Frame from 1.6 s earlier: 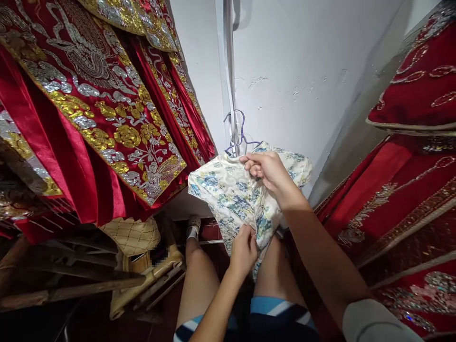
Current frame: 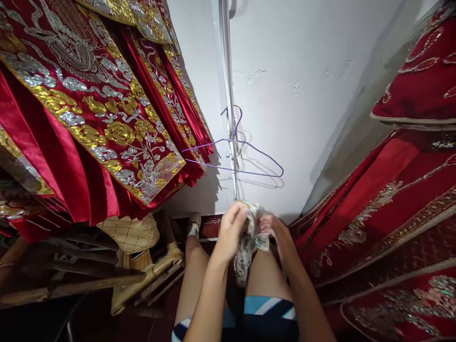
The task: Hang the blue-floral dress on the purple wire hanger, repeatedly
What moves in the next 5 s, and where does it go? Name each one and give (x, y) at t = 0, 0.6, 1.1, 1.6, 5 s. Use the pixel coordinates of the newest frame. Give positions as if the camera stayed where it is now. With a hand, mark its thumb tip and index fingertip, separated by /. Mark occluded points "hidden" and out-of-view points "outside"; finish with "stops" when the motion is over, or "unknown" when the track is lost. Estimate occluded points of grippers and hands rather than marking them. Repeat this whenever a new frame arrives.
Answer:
blue-floral dress: (249, 233) (243, 238) (223, 222) (237, 214) (225, 205)
purple wire hanger: (232, 158) (232, 158) (232, 158) (253, 158) (237, 160)
left hand: (246, 208)/(248, 217) (222, 254)/(219, 257) (183, 203)/(183, 208) (209, 169)/(214, 167) (227, 233)/(226, 225)
right hand: (268, 220)/(259, 225) (258, 193)/(250, 191) (253, 175)/(260, 182) (252, 181)/(258, 187) (247, 233)/(250, 244)

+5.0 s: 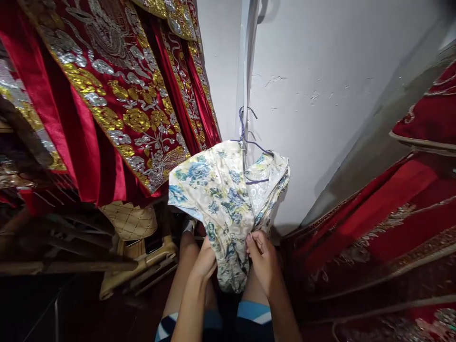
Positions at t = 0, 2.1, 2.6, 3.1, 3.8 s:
blue-floral dress: (228, 204) (232, 196) (243, 218) (239, 284) (228, 221)
purple wire hanger: (246, 161) (237, 161) (228, 158) (240, 158) (240, 158)
left hand: (227, 232)/(226, 225) (170, 147)/(179, 161) (212, 212)/(215, 219) (255, 240)/(262, 227) (195, 214)/(190, 218)
right hand: (247, 236)/(248, 247) (256, 214)/(257, 225) (254, 240)/(257, 256) unknown

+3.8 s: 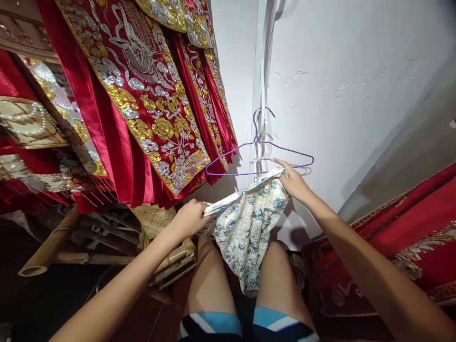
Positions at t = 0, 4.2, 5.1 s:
blue-floral dress: (248, 223) (251, 208) (252, 202)
right hand: (279, 174)/(273, 164) (263, 242)/(261, 254) (259, 248)/(261, 261)

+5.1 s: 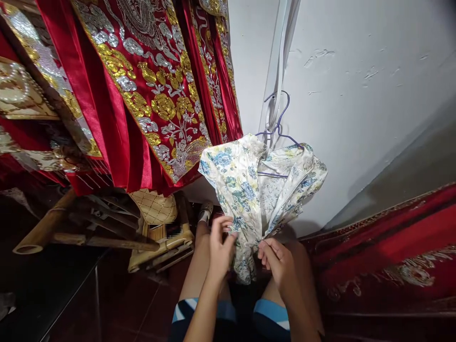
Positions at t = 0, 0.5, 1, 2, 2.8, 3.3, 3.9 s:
blue-floral dress: (255, 195) (269, 196) (259, 193) (251, 185) (265, 250) (272, 270) (247, 217)
left hand: (237, 231)/(233, 222) (273, 239)/(273, 244) (254, 241)/(258, 243) (198, 127)/(203, 137) (256, 222)/(260, 230) (277, 232)/(289, 226) (217, 196)/(206, 203)
right hand: (260, 242)/(260, 255) (267, 238)/(272, 252) (283, 166)/(284, 173) (268, 197)/(273, 204) (280, 237)/(276, 253) unknown

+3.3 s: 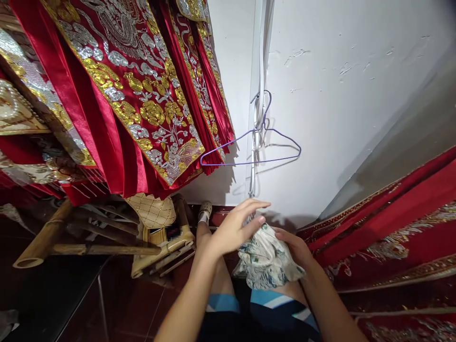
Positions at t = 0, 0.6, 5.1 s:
blue-floral dress: (265, 258) (242, 213) (252, 204)
left hand: (268, 223)/(280, 217) (212, 195)/(202, 203) unknown

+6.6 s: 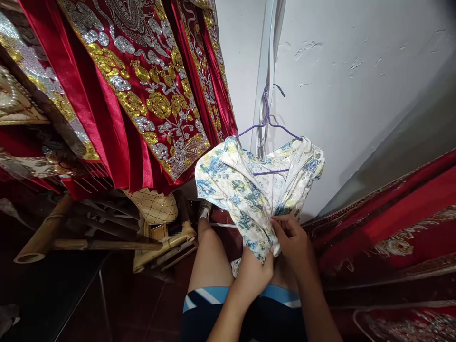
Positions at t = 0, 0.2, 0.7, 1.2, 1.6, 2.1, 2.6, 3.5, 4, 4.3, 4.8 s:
blue-floral dress: (258, 195) (259, 193) (265, 192) (260, 191) (269, 184) (262, 184) (268, 185) (268, 185) (291, 226) (294, 245) (279, 234)
purple wire hanger: (266, 149) (266, 149) (266, 149) (266, 149) (266, 149) (266, 149) (266, 149) (264, 144) (283, 133) stops
left hand: (273, 249)/(274, 240) (272, 246)/(273, 238) (284, 240)/(281, 226) (274, 234)/(279, 238) (272, 226)/(273, 231) (263, 228)/(260, 236) (273, 150)/(274, 147) unknown
right hand: (273, 221)/(272, 222) (282, 220)/(282, 223) (296, 236)/(295, 237) (279, 226)/(280, 243) (277, 221)/(278, 236) (277, 140)/(268, 148) (281, 149)/(274, 160) (275, 220)/(275, 234) unknown

